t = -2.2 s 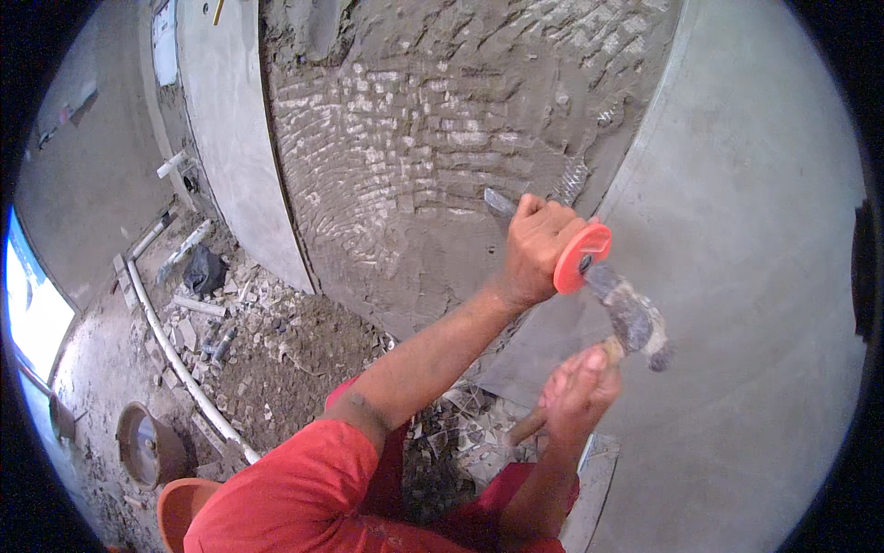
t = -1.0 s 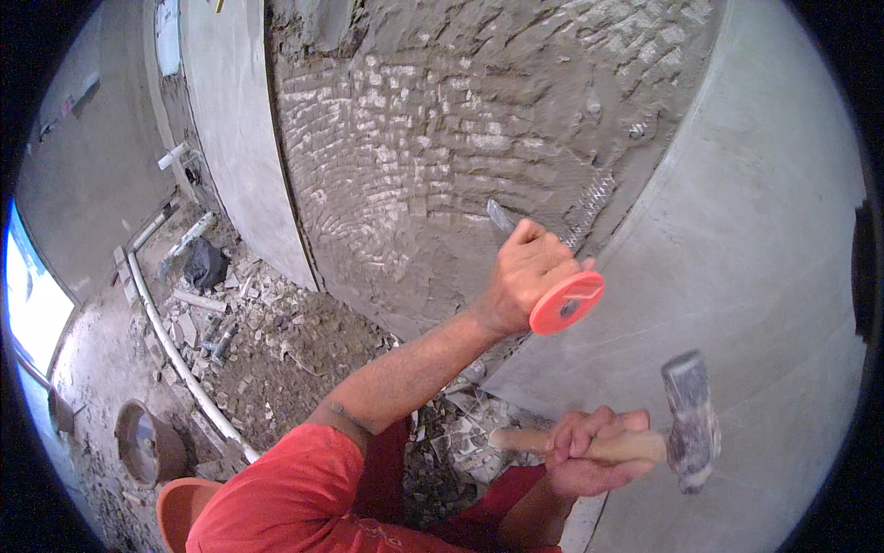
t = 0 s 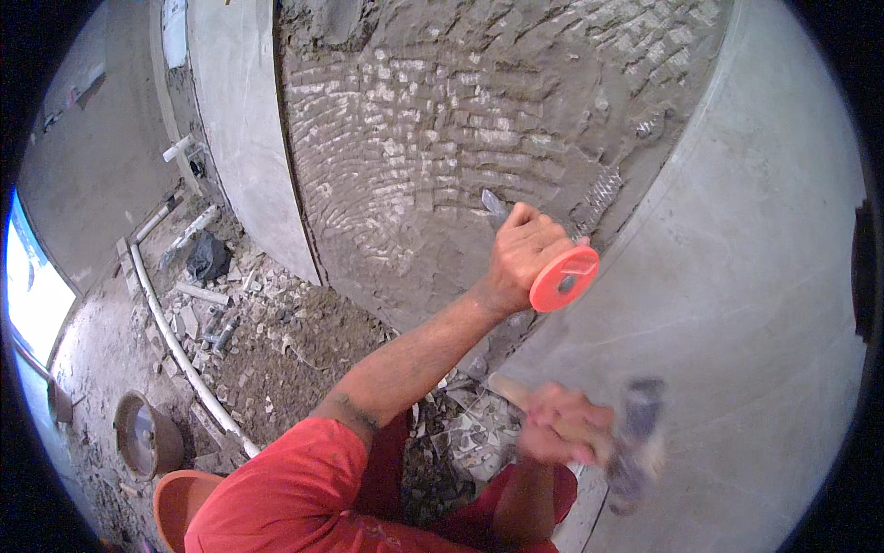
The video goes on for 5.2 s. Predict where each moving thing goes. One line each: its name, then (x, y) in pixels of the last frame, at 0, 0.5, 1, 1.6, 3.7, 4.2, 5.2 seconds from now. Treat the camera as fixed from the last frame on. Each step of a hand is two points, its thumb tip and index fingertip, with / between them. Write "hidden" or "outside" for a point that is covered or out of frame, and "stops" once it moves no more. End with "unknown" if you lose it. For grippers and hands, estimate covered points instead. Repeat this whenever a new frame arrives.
steel chisel with orange hand guard: (533, 249) (513, 236) (539, 255) (550, 243) (590, 215) (596, 222) (567, 194)
ball-peen hammer with wooden handle: (588, 434) (554, 356) (613, 470) (585, 369) (643, 382) (669, 455) (655, 421)
left hand: (582, 253)/(572, 252) (556, 240)/(549, 236) (592, 266)/(570, 273) (600, 247)/(585, 253) (631, 213)/(623, 206) (643, 251)/(647, 236) (625, 196)/(613, 200)
right hand: (531, 427)/(552, 409) (536, 364)/(530, 378) (611, 507)/(600, 447) (568, 374)/(565, 373) (634, 362)/(608, 375) (681, 485)/(655, 432) (669, 439)/(633, 402)

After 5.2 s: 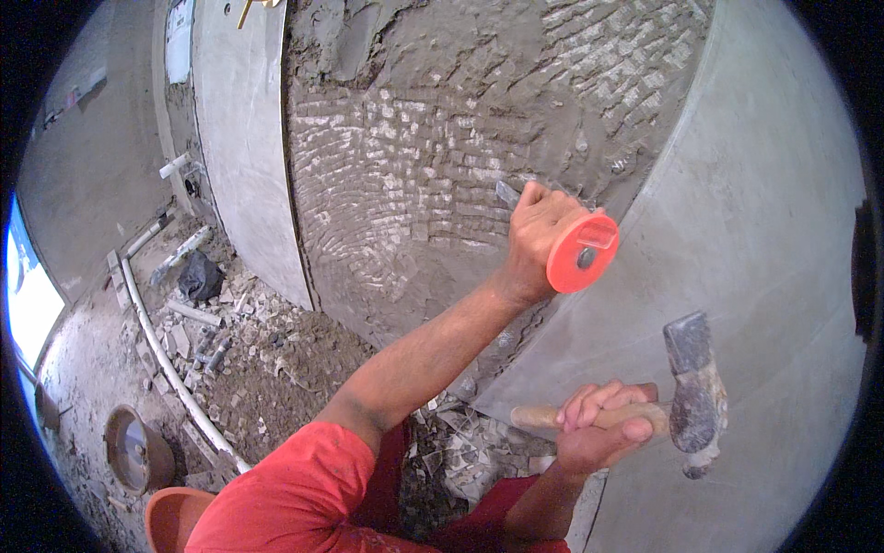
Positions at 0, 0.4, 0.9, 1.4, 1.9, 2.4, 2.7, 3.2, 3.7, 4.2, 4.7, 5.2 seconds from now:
steel chisel with orange hand guard: (550, 227) (535, 219) (515, 207) (594, 188) (582, 176) (568, 174) (575, 163) (565, 160) (555, 155) (556, 135) (454, 322) (451, 425)
ball-peen hammer with wooden handle: (635, 418) (606, 376) (565, 331) (694, 450) (666, 381) (636, 318) (683, 403) (616, 307) (629, 351) (615, 335) (541, 428) (516, 471)
left hand: (600, 227)/(590, 231) (585, 222)/(576, 217) (565, 219)/(558, 203) (644, 209)/(642, 195) (632, 192)/(629, 178) (609, 198)/(617, 172) (625, 184)/(626, 167) (610, 187)/(611, 169) (600, 174)/(603, 159) (604, 159)/(604, 139) (485, 347)/(481, 326) (470, 440)/(471, 432)
right hand: (648, 430)/(615, 404) (604, 375)/(582, 379) (552, 322)/(546, 345) (709, 480)/(687, 419) (675, 359)/(635, 361) (629, 309)/(607, 331) (682, 400)/(660, 372) (612, 294)/(583, 323) (642, 344)/(603, 352) (621, 305)/(588, 321) (541, 420)/(529, 432) (508, 454)/(514, 461)

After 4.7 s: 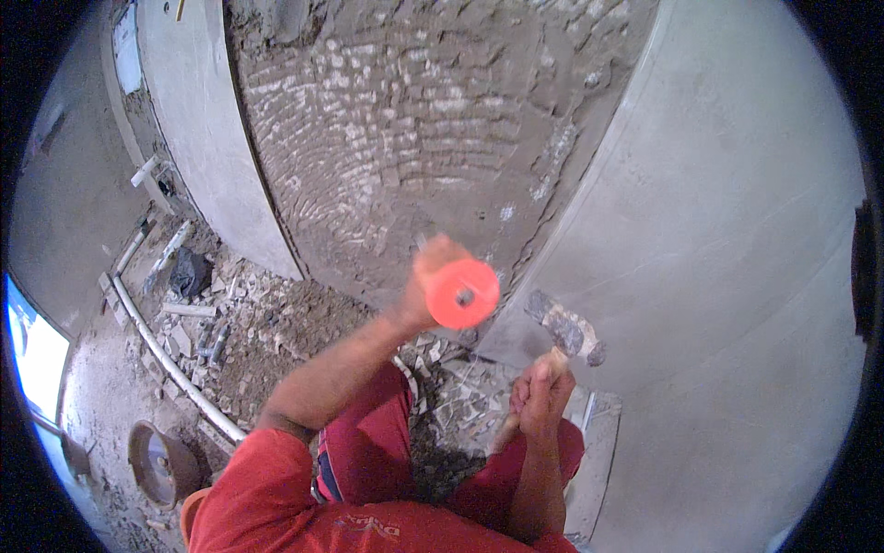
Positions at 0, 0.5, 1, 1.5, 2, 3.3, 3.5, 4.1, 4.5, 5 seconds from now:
steel chisel with orange hand guard: (443, 267) (458, 375) (482, 334) (490, 271) (494, 271) (502, 260) stops
ball-peen hammer with wooden handle: (547, 371) (528, 418) (528, 416) (591, 460) (582, 460) (577, 430) (537, 366) (574, 411) (579, 412) (566, 394)
left hand: (479, 289)/(473, 268) (479, 389)/(479, 380) (501, 355)/(504, 340) (535, 273)/(512, 281) (536, 269)/(515, 284) (542, 267)/(527, 270) (538, 260)/(525, 263) (535, 262)/(521, 268) (535, 261)/(518, 270) (538, 260)/(528, 260)
right hand: (546, 362)/(535, 376) (519, 401)/(525, 408) (520, 400)/(524, 407) (578, 475)/(569, 447) (570, 451)/(560, 442) (559, 426)/(548, 409) (519, 356)/(525, 361) (565, 401)/(545, 399) (563, 393)/(550, 393) (553, 375)/(550, 374)

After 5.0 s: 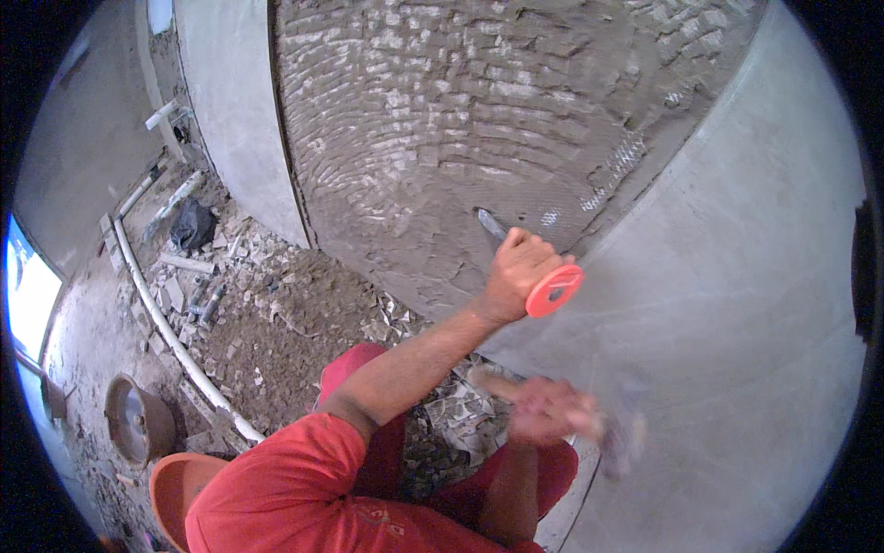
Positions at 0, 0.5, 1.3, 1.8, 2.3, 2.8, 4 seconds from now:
steel chisel with orange hand guard: (526, 260) (524, 253) (518, 258) (513, 255) (510, 253) (514, 252) (546, 269)
ball-peen hammer with wooden handle: (573, 415) (548, 369) (552, 385) (546, 368) (565, 385) (579, 407) (567, 408)
left hand: (568, 271)/(558, 270) (567, 259)/(557, 260) (561, 264)/(548, 267) (554, 258)/(544, 262) (554, 256)/(541, 259) (557, 253)/(542, 260) (591, 275)/(571, 288)
right hand: (564, 394)/(559, 391) (555, 361)/(540, 362) (570, 402)/(549, 375) (543, 359)/(524, 377) (581, 381)/(550, 382) (572, 396)/(543, 397) (557, 404)/(548, 400)

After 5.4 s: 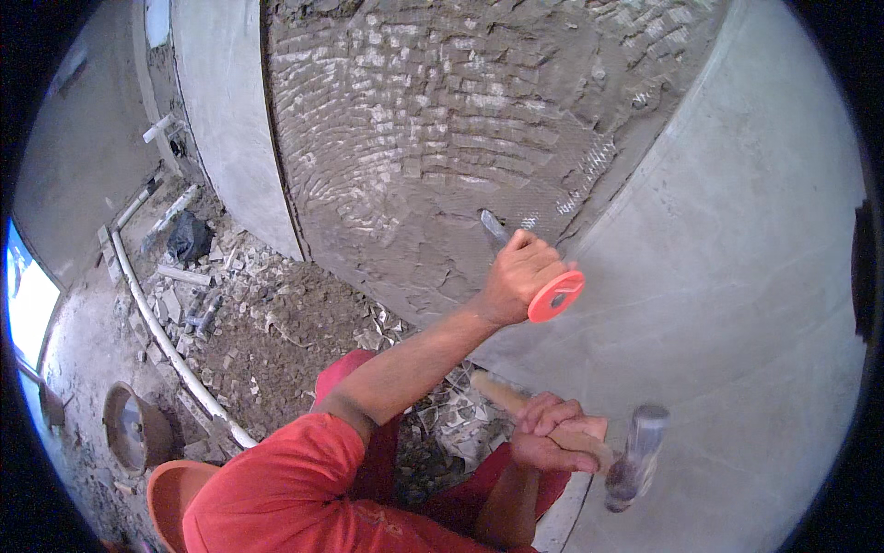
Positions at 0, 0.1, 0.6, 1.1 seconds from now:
ball-peen hammer with wooden handle: (581, 441) (557, 400) (551, 372) (559, 383)
left hand: (570, 278)/(559, 276) (574, 276)/(564, 273) (569, 265)/(560, 265) (560, 256)/(549, 263)
right hand: (569, 445)/(548, 420) (543, 396)/(538, 390) (563, 365)/(531, 367) (592, 379)/(551, 377)

